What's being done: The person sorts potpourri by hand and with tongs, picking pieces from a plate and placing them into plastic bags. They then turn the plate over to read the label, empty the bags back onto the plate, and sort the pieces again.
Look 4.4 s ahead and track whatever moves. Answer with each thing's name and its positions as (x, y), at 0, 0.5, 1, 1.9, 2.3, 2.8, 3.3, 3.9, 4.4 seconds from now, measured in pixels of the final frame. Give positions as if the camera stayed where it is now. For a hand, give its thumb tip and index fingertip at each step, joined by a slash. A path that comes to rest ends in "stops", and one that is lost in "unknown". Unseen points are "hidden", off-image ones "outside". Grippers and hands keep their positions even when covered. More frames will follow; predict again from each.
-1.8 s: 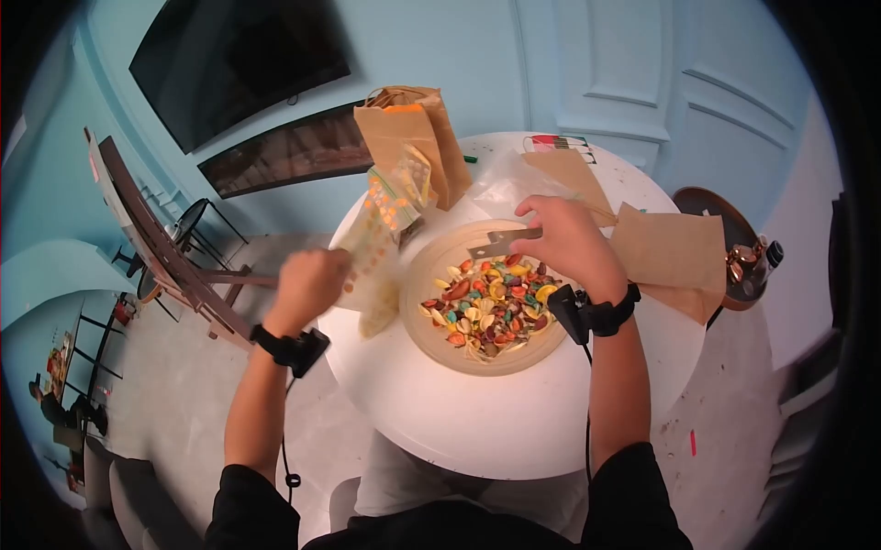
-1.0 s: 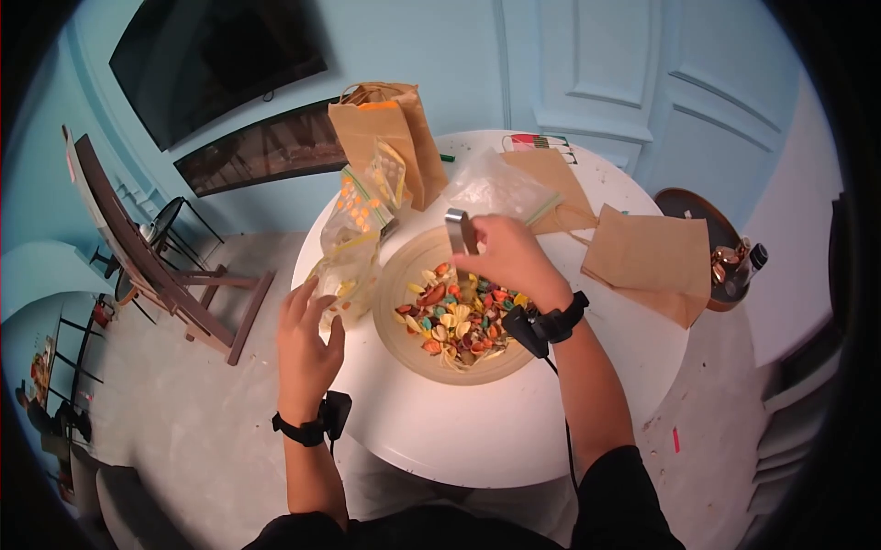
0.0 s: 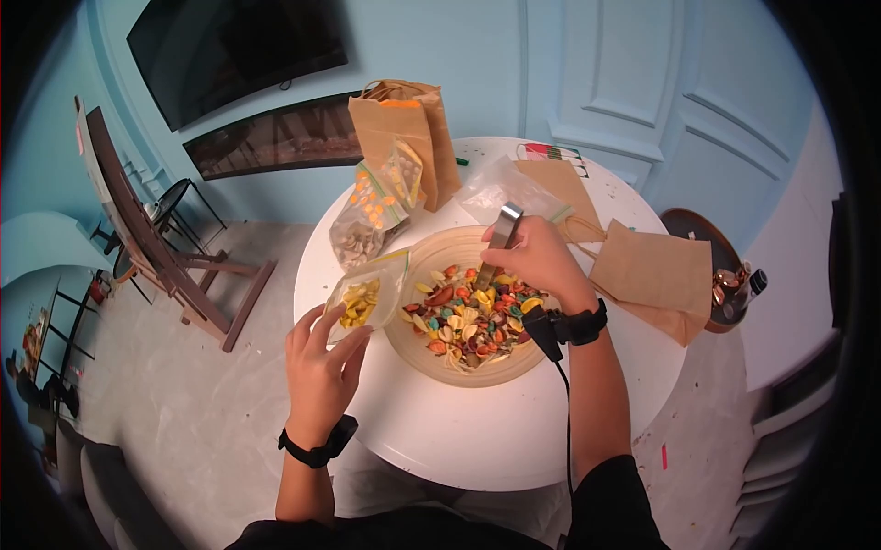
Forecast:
metal tongs: (498, 242) (503, 240) (503, 243) (519, 222) (499, 240) (522, 227) (501, 222) (522, 242) (525, 225)
zip bag with yellow pieces: (368, 294) (370, 296) (368, 298) (381, 290) (386, 294) stops
left hand: (360, 343)/(364, 330) (366, 344)/(370, 330) (364, 347)/(367, 334) (388, 331)/(390, 320) (396, 343)/(398, 330) (396, 344)/(401, 333) (392, 339)/(394, 326) (396, 343)/(399, 332) (394, 345)/(396, 333)
right hand: (486, 255)/(493, 245) (489, 252)/(494, 241) (490, 258)/(494, 244) (502, 226)/(510, 213) (486, 263)/(493, 251) (509, 231)/(513, 219) (492, 221)/(499, 204) (511, 257)/(514, 243) (514, 227)/(516, 214)

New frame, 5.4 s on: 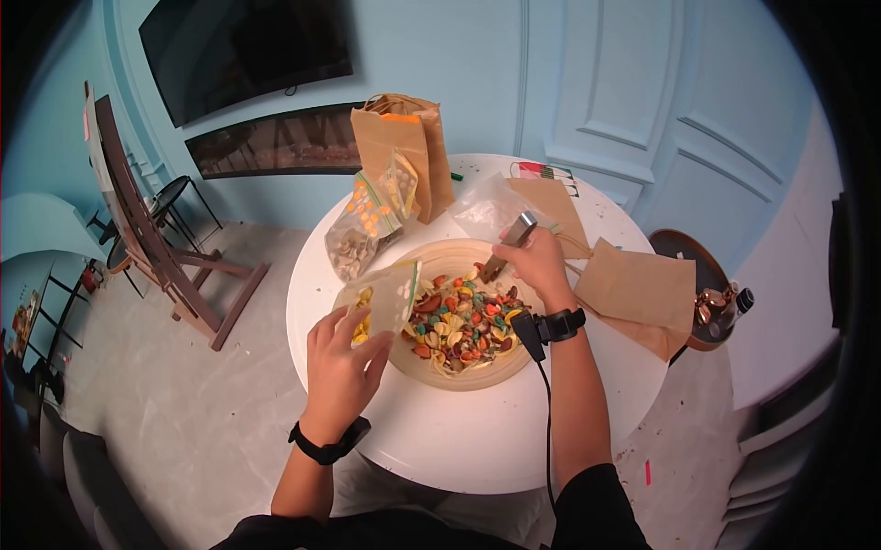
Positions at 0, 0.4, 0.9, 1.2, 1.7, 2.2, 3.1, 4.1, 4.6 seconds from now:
metal tongs: (508, 245) (512, 240) (499, 248) (500, 232) (500, 232) (490, 256) (492, 242) (490, 256) (486, 257)
zip bag with yellow pieces: (376, 302) (375, 303) (377, 303) (373, 300) (358, 289) (375, 303) (352, 292) (373, 305) (372, 306)
left hand: (382, 347)/(387, 337) (383, 348)/(387, 336) (386, 348)/(390, 336) (378, 344)/(381, 332) (358, 329)/(358, 316) (382, 348)/(385, 334) (348, 327)/(347, 316) (379, 349)/(381, 335) (380, 350)/(382, 337)
right hand: (497, 249)/(506, 245) (502, 242)/(510, 237) (487, 254)/(492, 247) (491, 234)/(496, 222) (488, 236)/(497, 224) (480, 265)/(485, 252) (479, 247)/(489, 233) (477, 264)/(485, 253) (473, 267)/(479, 259)

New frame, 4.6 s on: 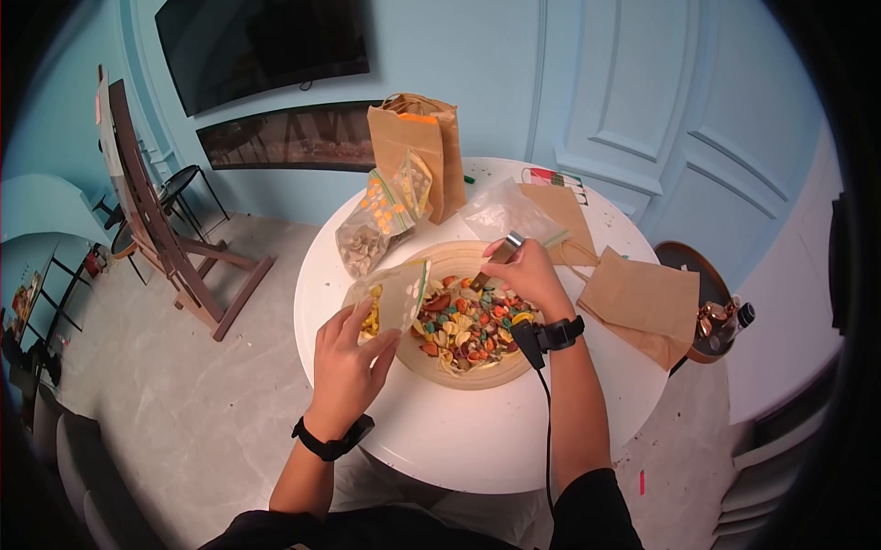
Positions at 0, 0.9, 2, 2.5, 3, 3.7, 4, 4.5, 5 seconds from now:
metal tongs: (498, 258) (480, 284) (509, 256) (500, 268) (496, 256) (490, 265) (511, 248) (489, 251) (474, 274)
zip bag with yellow pieces: (385, 301) (381, 290) (384, 299) (384, 300) (384, 300) (385, 301) (384, 302) (372, 288) (381, 295)
left hand: (391, 346)/(394, 333) (379, 332)/(379, 320) (387, 344)/(390, 331) (389, 346)/(392, 333) unknown
right hand: (485, 268)/(490, 260) (471, 293)/(475, 279) (499, 261)/(506, 250) (489, 276)/(499, 266) (484, 260)/(496, 252) (473, 275)/(481, 268) (500, 251)/(506, 240) (479, 252)/(487, 238) (463, 287)/(466, 276)

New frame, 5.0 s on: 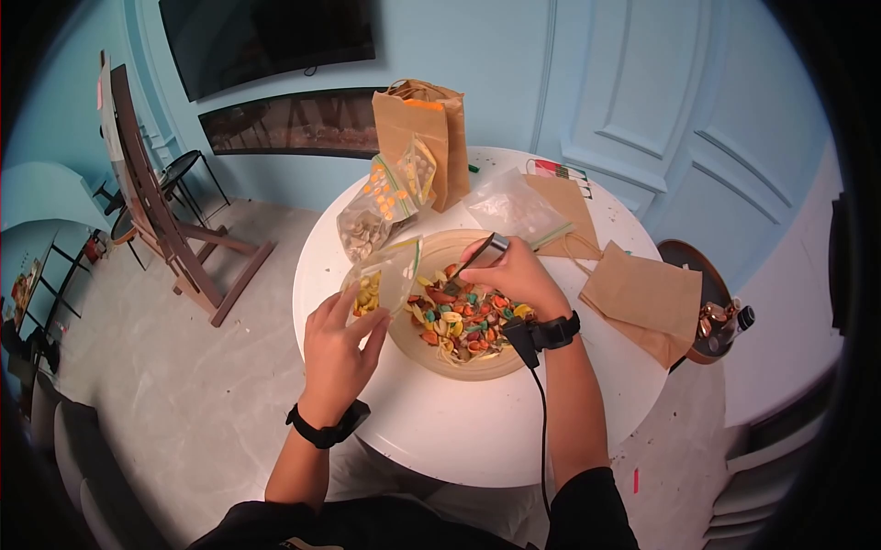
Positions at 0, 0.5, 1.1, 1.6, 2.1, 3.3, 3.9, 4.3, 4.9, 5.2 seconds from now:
metal tongs: (476, 261) (479, 262) (474, 260) (558, 294) (544, 321) (560, 407) (554, 403) (543, 396) (567, 376) (502, 376)
zip bag with yellow pieces: (381, 280) (383, 286) (387, 296) (371, 293) (350, 299) (393, 320) (398, 340) (385, 336) (381, 340) (372, 344)
left hand: (381, 324)/(381, 312) (387, 331)/(387, 318) (403, 338)/(405, 325) (380, 334)/(378, 322) (355, 336)/(354, 325) (385, 366)/(386, 354) (392, 399)/(397, 377) (385, 394)/(386, 377) (394, 396)/(402, 384) (395, 395)/(400, 382)
right hand: (465, 275)/(468, 264) (468, 275)/(472, 265) (461, 271)/(465, 252) (544, 296)/(559, 279) (546, 315)/(558, 303) (565, 412)/(567, 392) (540, 402)/(550, 393) (533, 389)/(542, 384) (575, 372)/(580, 366) (500, 369)/(517, 359)

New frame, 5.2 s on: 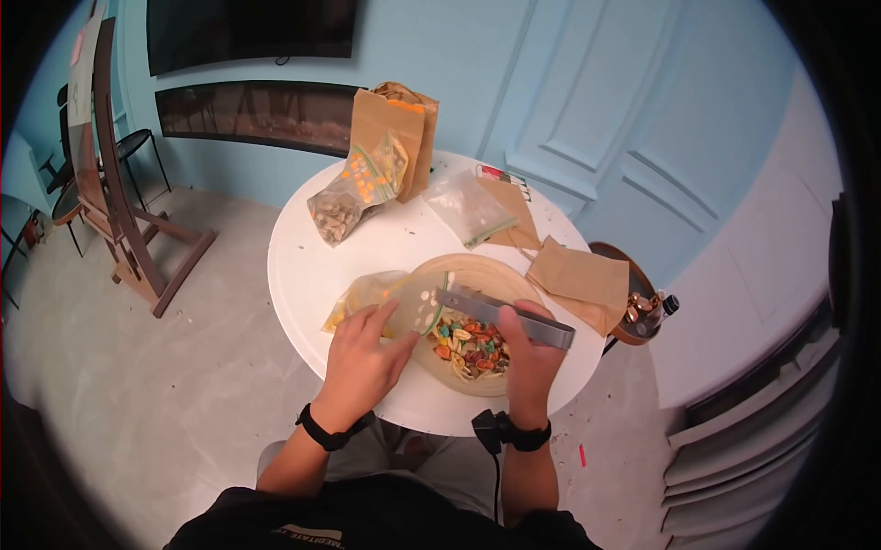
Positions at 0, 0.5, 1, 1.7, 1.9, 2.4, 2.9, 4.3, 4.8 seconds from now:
metal tongs: (504, 318) (559, 354) (554, 350) (573, 363) (579, 367) (577, 361) (561, 352) (560, 345) (574, 356)
zip bag with yellow pieces: (385, 302) (385, 315) (381, 313) (402, 315) (406, 315) (412, 313) (400, 313) (389, 306) (390, 311)
left hand: (407, 348)/(413, 335) (401, 362)/(408, 351) (392, 358)/(397, 348) (407, 358)/(412, 347) (408, 358)/(413, 346) (405, 355)/(411, 345) (391, 355)/(398, 344) (382, 350)/(389, 337) (380, 352)/(387, 340)
right hand: (503, 311)/(513, 305) (567, 351)/(576, 345) (566, 348)/(570, 340) (586, 363)/(588, 355) (593, 365)/(594, 357) (588, 361)/(592, 355) (571, 351)/(577, 343) (574, 345)/(581, 336) (582, 356)/(594, 345)

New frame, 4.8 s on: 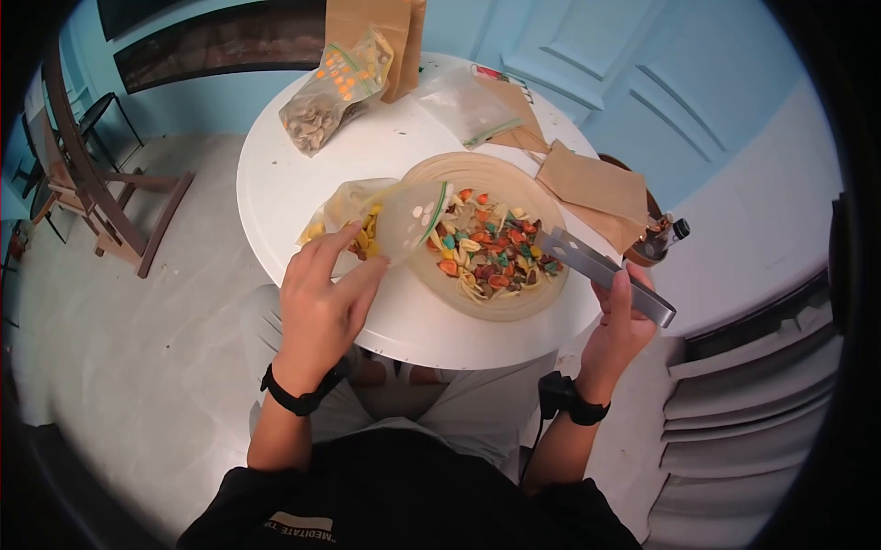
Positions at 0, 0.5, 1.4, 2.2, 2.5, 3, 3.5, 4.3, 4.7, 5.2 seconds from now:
metal tongs: (607, 275) (610, 273) (590, 248) (547, 218) (505, 239) (507, 234) (514, 234) (518, 239) (556, 218) (542, 262)
zip bag with yellow pieces: (380, 220) (382, 218) (385, 206) (377, 173) (375, 190) (372, 192) (369, 195) stops
left hand: (370, 275)/(378, 259) (372, 269)/(377, 253) (392, 267)/(405, 250) (381, 228)/(385, 208) (390, 244)/(401, 225) (386, 248)/(397, 229) (391, 253)/(397, 234) (392, 255)/(397, 238) (394, 256)/(405, 239) (398, 259)/(407, 241)
right hand: (620, 276)/(629, 264) (622, 273)/(630, 264) (586, 244)/(594, 237) (535, 217)/(547, 203) (496, 239)/(506, 226) (500, 231)/(509, 220) (502, 229)/(513, 223) (503, 236)/(514, 227) (572, 214)/(577, 210) (535, 256)/(547, 249)

